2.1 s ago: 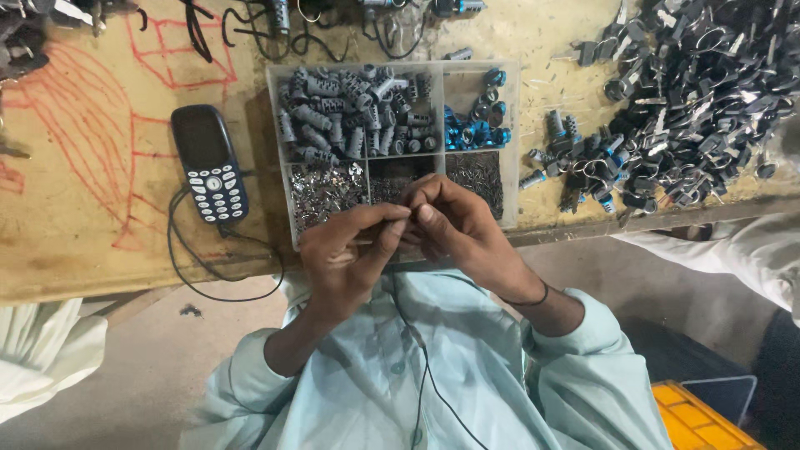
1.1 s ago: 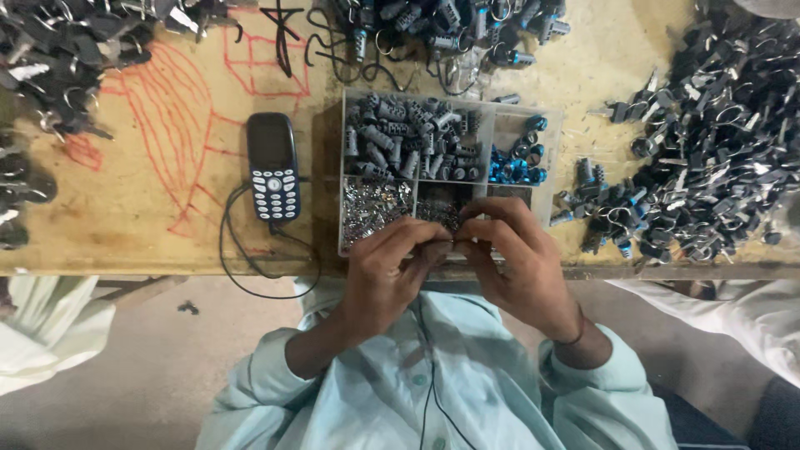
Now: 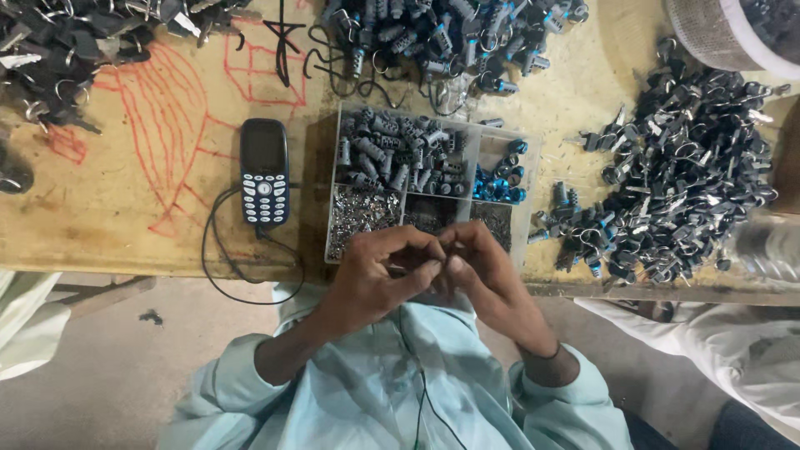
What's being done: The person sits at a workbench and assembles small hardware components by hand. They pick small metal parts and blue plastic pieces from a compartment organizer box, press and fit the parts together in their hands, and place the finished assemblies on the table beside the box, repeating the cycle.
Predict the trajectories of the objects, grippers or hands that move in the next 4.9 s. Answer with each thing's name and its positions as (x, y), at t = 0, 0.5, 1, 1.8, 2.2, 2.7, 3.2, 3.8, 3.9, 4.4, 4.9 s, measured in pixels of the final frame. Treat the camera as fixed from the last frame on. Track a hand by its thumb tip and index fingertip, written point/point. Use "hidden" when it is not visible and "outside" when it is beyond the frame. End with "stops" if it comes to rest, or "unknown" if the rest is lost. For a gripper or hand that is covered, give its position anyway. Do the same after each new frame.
grey lock cylinder: hidden hidden hidden hidden hidden (465, 251) (448, 256) (443, 262) (437, 260) (461, 255) (454, 261)
blue lock cap: hidden hidden hidden hidden hidden hidden hidden hidden (522, 154) (471, 257) (463, 264)
left hand: (434, 268)/(436, 261) (433, 267)/(434, 258) (441, 266)/(447, 257) (433, 280)/(437, 275) (432, 269)/(435, 266) (449, 258)/(448, 254) (442, 263)/(434, 259) (432, 266)/(438, 255) (429, 264)/(436, 253) (435, 277)/(458, 258) (440, 292)/(454, 273)
right hand: (453, 257)/(445, 238) (497, 243)/(503, 235) (460, 268)/(466, 257) (464, 256)/(464, 232) (469, 177)/(462, 170) (478, 253)/(471, 236) (475, 262)/(466, 246) (526, 161)/(525, 158) (523, 160)/(528, 157) (486, 271)/(479, 250) (462, 293)/(475, 250)

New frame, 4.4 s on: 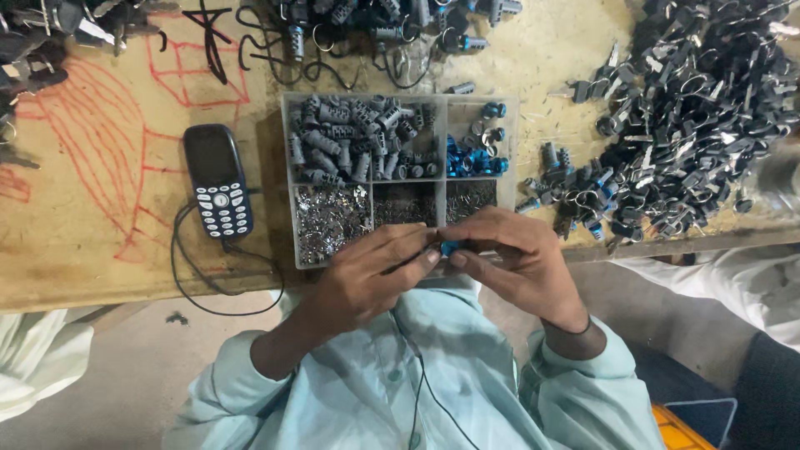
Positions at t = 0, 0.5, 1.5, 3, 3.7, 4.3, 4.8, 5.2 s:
bunch of lock cylinders with keys: (572, 190) (572, 190) (679, 225) (564, 273) (764, 172) hidden hidden hidden
grey lock cylinder: (434, 250) (428, 257) (418, 269) hidden hidden hidden hidden hidden
blue lock cap: (448, 249) (440, 257) (425, 272) hidden hidden hidden hidden hidden
left hand: (409, 276)/(429, 255) (417, 291)/(427, 271) (422, 281)/(432, 261) (437, 292)/(434, 220) (374, 247)/(381, 224) (387, 240)/(397, 229) (388, 243)/(397, 226) (373, 247)/(382, 228)
right hand: (466, 261)/(455, 241) (445, 286)/(454, 238) (743, 241)/(733, 225) (571, 255)/(561, 194) outside unknown

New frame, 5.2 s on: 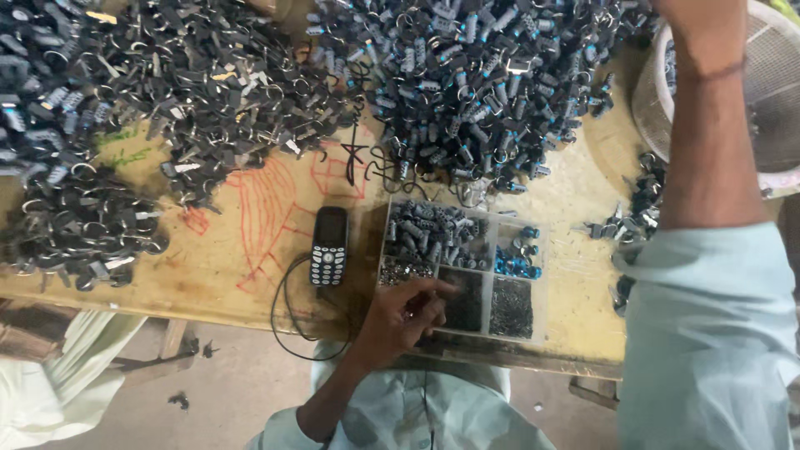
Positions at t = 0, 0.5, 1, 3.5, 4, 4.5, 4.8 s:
left hand: (438, 305)/(446, 293) (407, 300)/(400, 299) (411, 306)/(406, 299) (449, 318)/(450, 302) (447, 319)/(449, 305) (437, 306)/(440, 302) (446, 307)/(449, 306)

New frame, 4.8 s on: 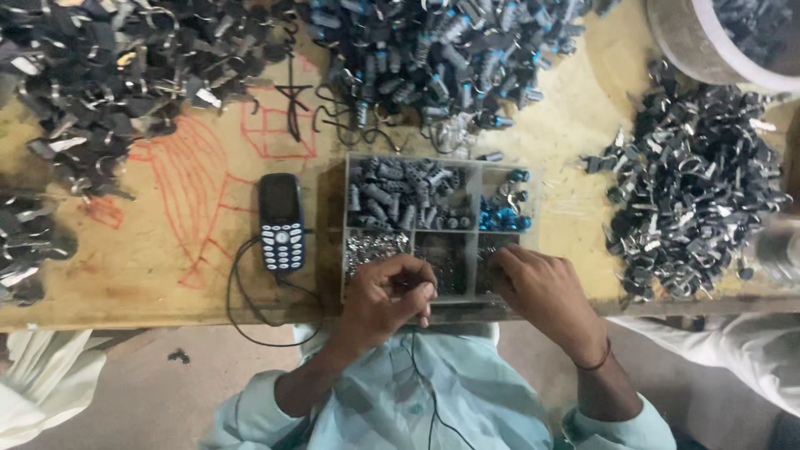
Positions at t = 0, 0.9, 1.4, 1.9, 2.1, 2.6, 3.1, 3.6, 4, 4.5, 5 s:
grey lock cylinder: hidden hidden hidden hidden (463, 208) (465, 296) (460, 295) (471, 301) (471, 300) (474, 298) (484, 293)
left hand: (429, 289)/(432, 286) (463, 306)/(467, 299) (468, 315)/(468, 309) (447, 307)/(449, 303) (444, 307)/(447, 303) (460, 309)/(453, 307) (459, 302)/(454, 294) (461, 307)/(465, 297) (464, 306)/(467, 300) (462, 303)/(465, 301) (468, 317)/(480, 303)
right hand: (495, 278)/(500, 269) (486, 312)/(495, 304) (479, 315)/(489, 303) (472, 209)/(471, 194) (469, 214)/(476, 194) (485, 299)/(471, 286) (487, 309)/(472, 285) (521, 198)/(523, 197) (515, 197)/(516, 190) (516, 195)/(515, 190) (502, 299)/(496, 288)

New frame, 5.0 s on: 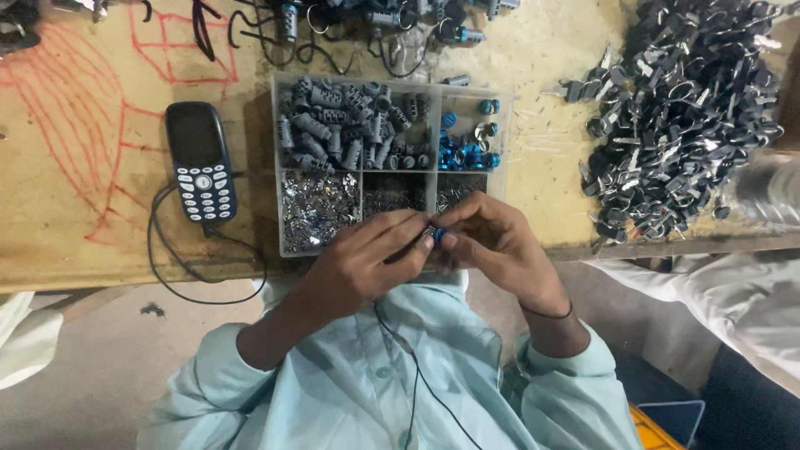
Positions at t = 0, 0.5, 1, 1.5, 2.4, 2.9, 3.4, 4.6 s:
grey lock cylinder: (428, 234) (417, 234) (406, 235) hidden hidden hidden hidden hidden
blue lock cap: (439, 234) (427, 233) (413, 233) (421, 254) (512, 164) stops
black-headed keys on a ring: (581, 89) (581, 89) (590, 198) (568, 187) (535, 170) stops
left hand: (410, 260)/(421, 245) (415, 262)/(424, 235) (404, 242)/(418, 221) (397, 272)/(419, 250) (338, 229)/(325, 228) (337, 235)/(330, 219) (395, 253)/(404, 236) (398, 253)/(398, 244)
right hand: (450, 240)/(444, 227) (427, 253)/(422, 220) (587, 155)/(589, 151) (470, 273)/(440, 234) (397, 228)/(396, 211) (406, 220)/(411, 207) (420, 250)/(414, 246) (458, 237)/(460, 228)

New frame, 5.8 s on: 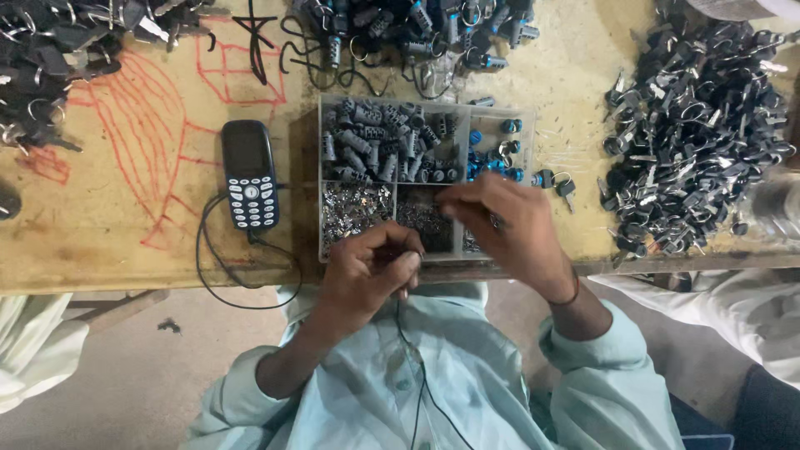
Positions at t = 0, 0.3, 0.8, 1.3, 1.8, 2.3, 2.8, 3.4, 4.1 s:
grey lock cylinder: hidden (438, 140) (456, 232) (436, 243) (435, 247) (437, 253) (452, 252) (466, 247) hidden
left hand: (416, 259)/(420, 253) (417, 255)/(419, 247) (434, 247)/(437, 241) (429, 253)/(421, 251) (428, 249)/(423, 248) (427, 259)/(433, 243) (447, 263)/(447, 252) (447, 270)/(461, 251) (454, 270)/(465, 246)
right hand: (449, 211)/(449, 194) (440, 153)/(438, 118) (461, 236)/(452, 218) (466, 246)/(446, 230) (465, 254)/(446, 236) (488, 165)/(488, 154) (485, 142)/(486, 135) (481, 260)/(472, 239) (464, 262)/(456, 234)

